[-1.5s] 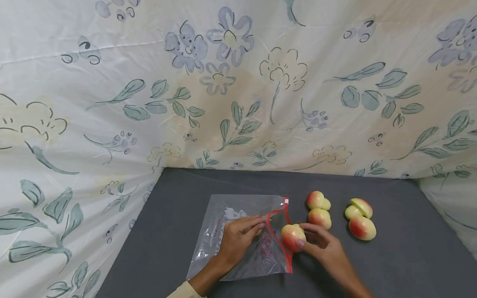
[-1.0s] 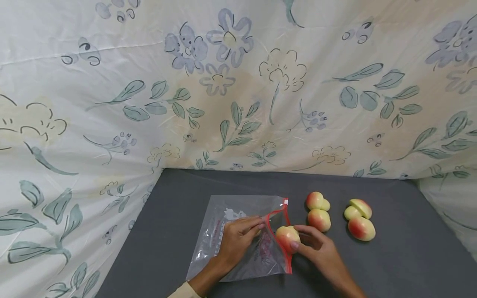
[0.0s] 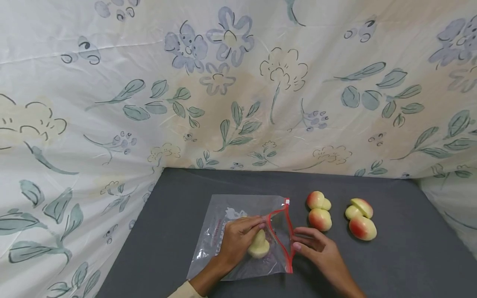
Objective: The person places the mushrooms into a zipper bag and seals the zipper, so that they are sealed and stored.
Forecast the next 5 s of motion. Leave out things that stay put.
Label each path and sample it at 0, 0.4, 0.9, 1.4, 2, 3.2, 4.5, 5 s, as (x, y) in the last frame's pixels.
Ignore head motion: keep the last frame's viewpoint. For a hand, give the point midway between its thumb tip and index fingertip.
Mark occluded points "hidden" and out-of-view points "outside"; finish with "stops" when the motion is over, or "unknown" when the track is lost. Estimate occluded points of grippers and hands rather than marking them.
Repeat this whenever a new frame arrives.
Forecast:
right hand: (296, 237) (300, 238) (307, 239) (319, 237) (337, 234) (373, 225) (369, 222) (368, 222)

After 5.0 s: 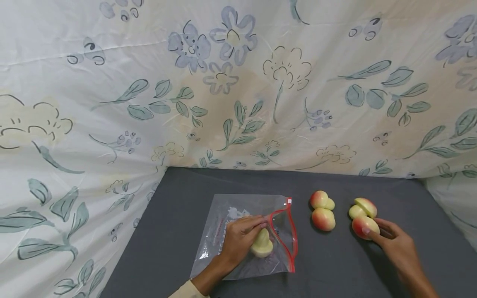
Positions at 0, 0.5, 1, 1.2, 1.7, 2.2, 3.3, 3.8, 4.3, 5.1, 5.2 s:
red and yellow toy mushroom: (365, 228) (363, 229) (355, 232) (351, 232) (344, 233) (337, 235) (322, 235) (313, 236) (301, 237) (291, 236) (291, 235)
right hand: (372, 222) (371, 224) (363, 227) (359, 228) (351, 229) (344, 230) (327, 230) (318, 231) (306, 234) (296, 233) (295, 232)

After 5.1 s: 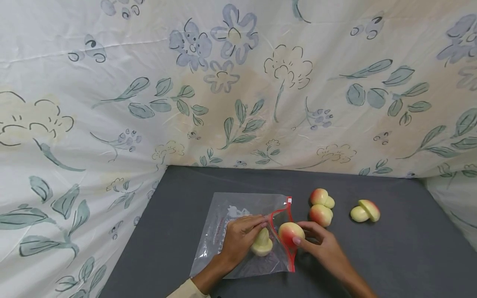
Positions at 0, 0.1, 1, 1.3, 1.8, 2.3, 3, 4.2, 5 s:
red and yellow toy mushroom: (291, 234) (291, 233) (285, 230) (284, 227) (276, 232) (280, 238) stops
right hand: (296, 231) (295, 231) (291, 230) (290, 229) (289, 230) (295, 231) (306, 231) (328, 230) (339, 225)

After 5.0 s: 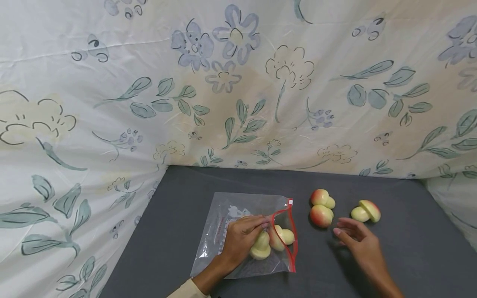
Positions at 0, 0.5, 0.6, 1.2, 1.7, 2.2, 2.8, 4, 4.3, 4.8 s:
red and yellow toy mushroom: (366, 212) (366, 212) (366, 212) (366, 212) (366, 212) (365, 212) (365, 212) (358, 221) (356, 223) (349, 223)
right hand: (340, 225) (351, 219) (354, 218) (374, 209) (379, 207) (380, 207) (377, 208) (369, 218) (366, 220) (358, 222)

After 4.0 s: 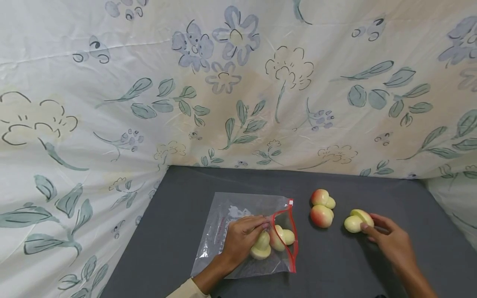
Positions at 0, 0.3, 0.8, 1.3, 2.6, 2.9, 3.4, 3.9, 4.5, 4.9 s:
red and yellow toy mushroom: (359, 221) (356, 223) (349, 223) (334, 227) (300, 226) (293, 227) (285, 226) (281, 225) (274, 220) (266, 223)
right hand: (369, 218) (366, 220) (358, 221) (343, 223) (308, 222) (301, 223) (294, 224) (290, 223) (288, 226) (292, 227)

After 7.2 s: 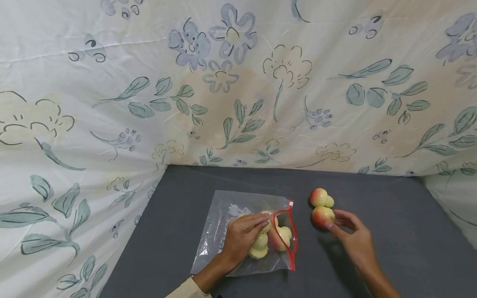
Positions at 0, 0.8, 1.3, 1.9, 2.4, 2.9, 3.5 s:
red and yellow toy mushroom: (323, 218) (323, 217) (322, 216) (322, 217) (320, 222) (314, 226) (304, 230)
right hand: (333, 217) (332, 213) (329, 213) (329, 215) (327, 218) (320, 222) (310, 227)

